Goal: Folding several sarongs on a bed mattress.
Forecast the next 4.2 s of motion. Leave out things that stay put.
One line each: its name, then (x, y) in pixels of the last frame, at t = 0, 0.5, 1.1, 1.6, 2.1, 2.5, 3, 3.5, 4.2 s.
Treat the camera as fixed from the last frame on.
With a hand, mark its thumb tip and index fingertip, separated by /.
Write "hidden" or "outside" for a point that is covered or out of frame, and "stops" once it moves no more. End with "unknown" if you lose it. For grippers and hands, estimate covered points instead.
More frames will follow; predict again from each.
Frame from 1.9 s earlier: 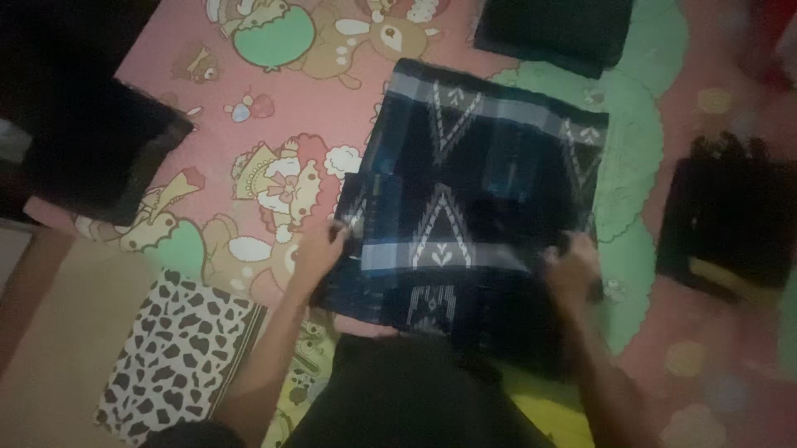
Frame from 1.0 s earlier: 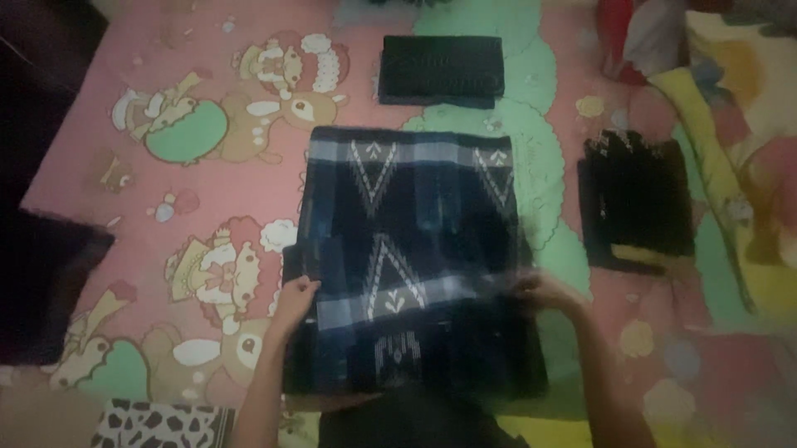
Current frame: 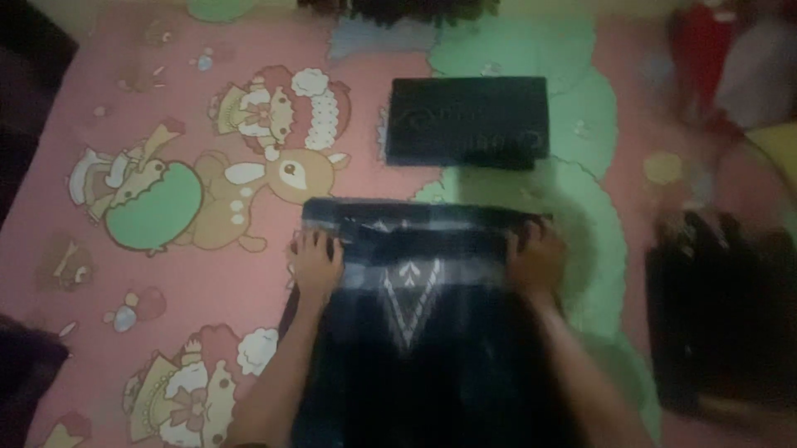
navy blue patterned sarong: (426, 324) (419, 330) (418, 355) (421, 341) (427, 335) (429, 338) (417, 330) (430, 346) outside
left hand: (335, 240)/(325, 228) (344, 217)/(337, 226) (295, 215)/(290, 214) (287, 268)/(288, 256) (321, 247)/(327, 241) (319, 236)/(325, 230) (310, 220)/(312, 210) (334, 221)/(321, 218) (231, 345)/(249, 330)
right hand: (509, 233)/(532, 219) (521, 224)/(522, 238) (521, 267)/(530, 244) (528, 268)/(541, 249) (542, 260)/(546, 246) (548, 260)/(551, 245) (562, 225)/(559, 230) (539, 251)/(542, 244) (594, 387)/(604, 379)

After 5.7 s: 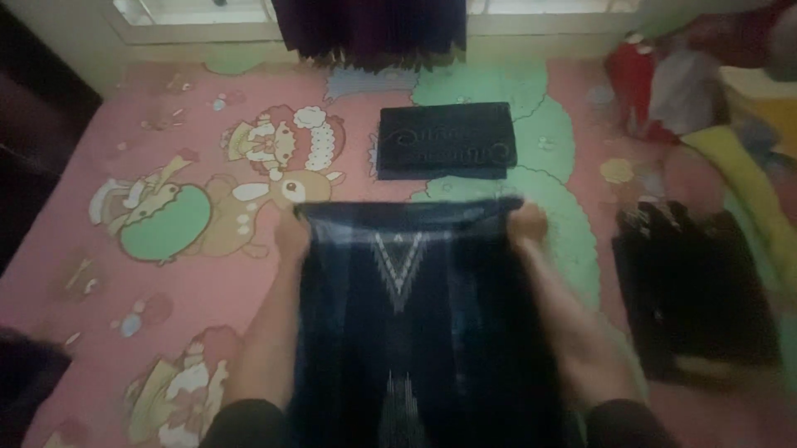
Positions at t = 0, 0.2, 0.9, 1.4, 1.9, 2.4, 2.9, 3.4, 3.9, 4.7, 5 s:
navy blue patterned sarong: (417, 324) (418, 313) (406, 360) (411, 354) (402, 343) (413, 377) (412, 368) stops
left hand: (301, 212)/(296, 205) (305, 218)/(302, 219) (267, 262)/(268, 279) (300, 394)/(280, 376) outside outside (384, 434)/(377, 396) (302, 392)/(271, 365) (345, 324)/(331, 292) (320, 344)/(307, 313) (298, 393)/(286, 359)
right hand: (520, 209)/(520, 198) (501, 212)/(512, 202) (508, 225)/(521, 227) (534, 356)/(547, 352) (538, 438)/(556, 442) outside (394, 442)/(395, 403) (465, 359)/(482, 331) (471, 288)/(484, 261) (519, 312)/(544, 289) (528, 350)/(550, 322)

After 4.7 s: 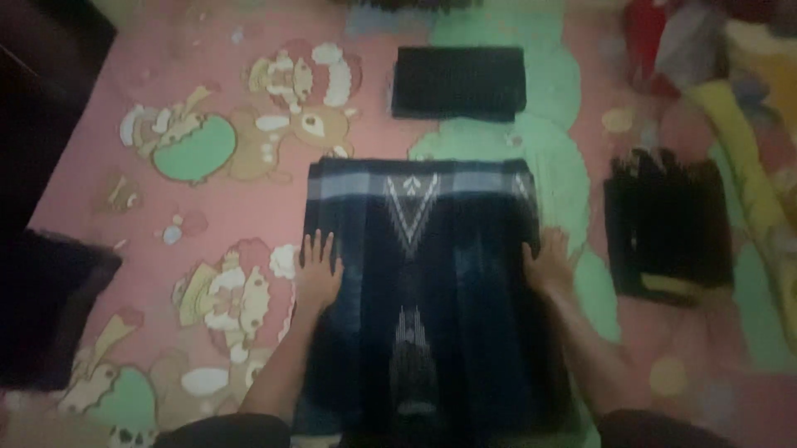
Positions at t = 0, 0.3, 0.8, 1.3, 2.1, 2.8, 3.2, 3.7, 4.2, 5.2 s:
navy blue patterned sarong: (426, 292) (426, 292) (426, 292) (426, 292) (424, 288) (419, 231) (423, 229) (413, 242) (436, 220) (434, 222)
left hand: (340, 262)/(329, 233) (320, 301)/(310, 271) (308, 409)/(299, 369) outside/(313, 418) outside/(329, 425) (306, 236)/(298, 229) (324, 170)/(321, 168) (321, 150)/(323, 150) (331, 140)/(325, 140) (338, 230)/(310, 218)
right hand: (524, 245)/(550, 225) (529, 277)/(551, 254) (568, 377)/(572, 347) outside (582, 439)/(560, 414) (551, 224)/(553, 220) (541, 172)/(541, 178) (517, 183)/(524, 176) (537, 151)/(538, 163) (520, 232)/(545, 231)

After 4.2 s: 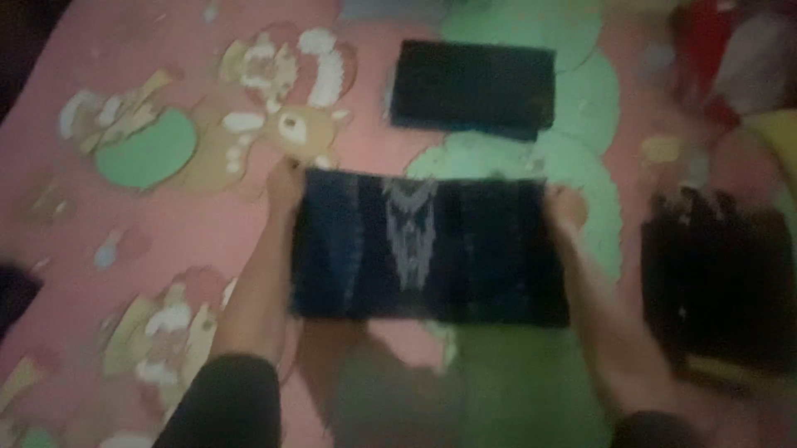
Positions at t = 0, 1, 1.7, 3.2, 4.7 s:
navy blue patterned sarong: (427, 249) (421, 265) (373, 350) (364, 199) (400, 333)
left hand: (301, 164)/(295, 163) (304, 286)/(268, 269) (242, 280)/(204, 277) (210, 102)/(202, 86) outside/(326, 442)
right hand: (551, 186)/(551, 201) (530, 294)/(560, 294) (476, 437)/(480, 435) (439, 96)/(452, 85) outside/(457, 447)

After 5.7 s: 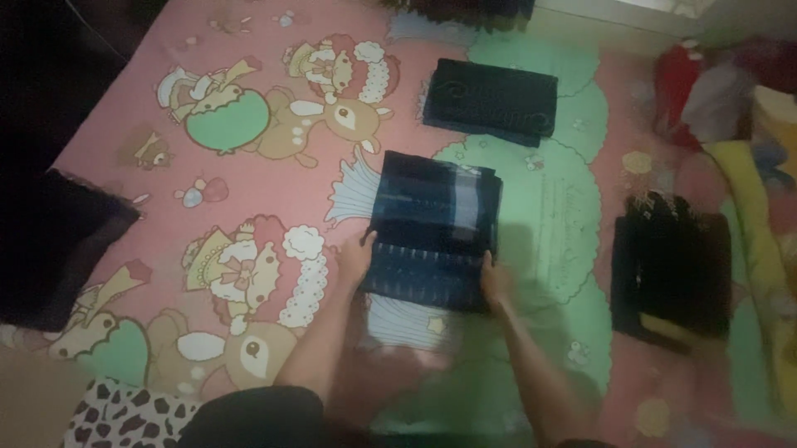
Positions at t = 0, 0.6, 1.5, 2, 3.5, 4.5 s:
navy blue patterned sarong: (432, 233) (426, 236) (435, 237) (424, 229) (425, 232) (435, 270)
left hand: (373, 233)/(364, 230) (403, 239)/(400, 223) (381, 248)/(376, 237) (408, 293)/(409, 257) (365, 293)/(369, 275) (364, 237)/(357, 229)
right hand: (487, 251)/(487, 268) (438, 252)/(448, 232) (487, 245)/(502, 227) (449, 277)/(454, 248) (452, 299)/(461, 268) (490, 257)/(487, 257)

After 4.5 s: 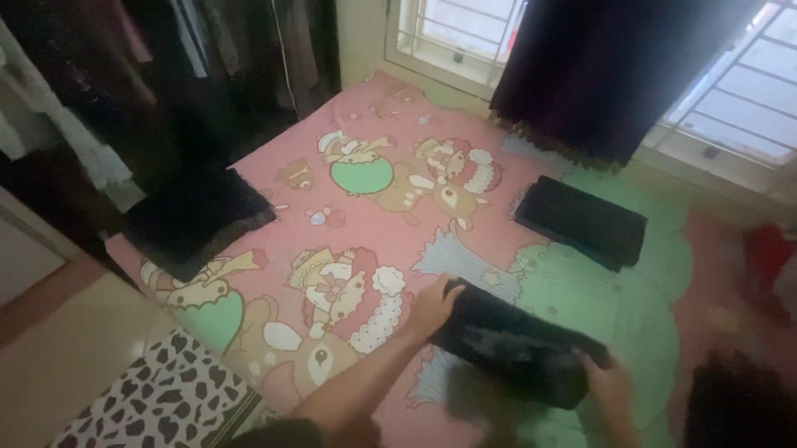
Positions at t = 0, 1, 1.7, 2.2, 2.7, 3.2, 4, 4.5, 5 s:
navy blue patterned sarong: (517, 343) (507, 316) (508, 313) (508, 316) (512, 310) (512, 310) (515, 314) (507, 310) (562, 302)
left hand: (463, 288)/(456, 280) (467, 270)/(464, 267) (468, 273)/(456, 268) (463, 290)/(461, 274) (506, 305)/(509, 276) (511, 284)/(506, 259) (465, 344)/(472, 293) (450, 317)/(461, 295) (507, 259)/(495, 242)
right hand: (578, 352)/(573, 352) (565, 319)/(577, 316) (567, 324)/(580, 334) (558, 341)/(571, 335) (543, 304)/(566, 287) (554, 305)/(574, 294) (521, 366)/(563, 343) (526, 355)/(542, 340) (633, 329)/(642, 322)

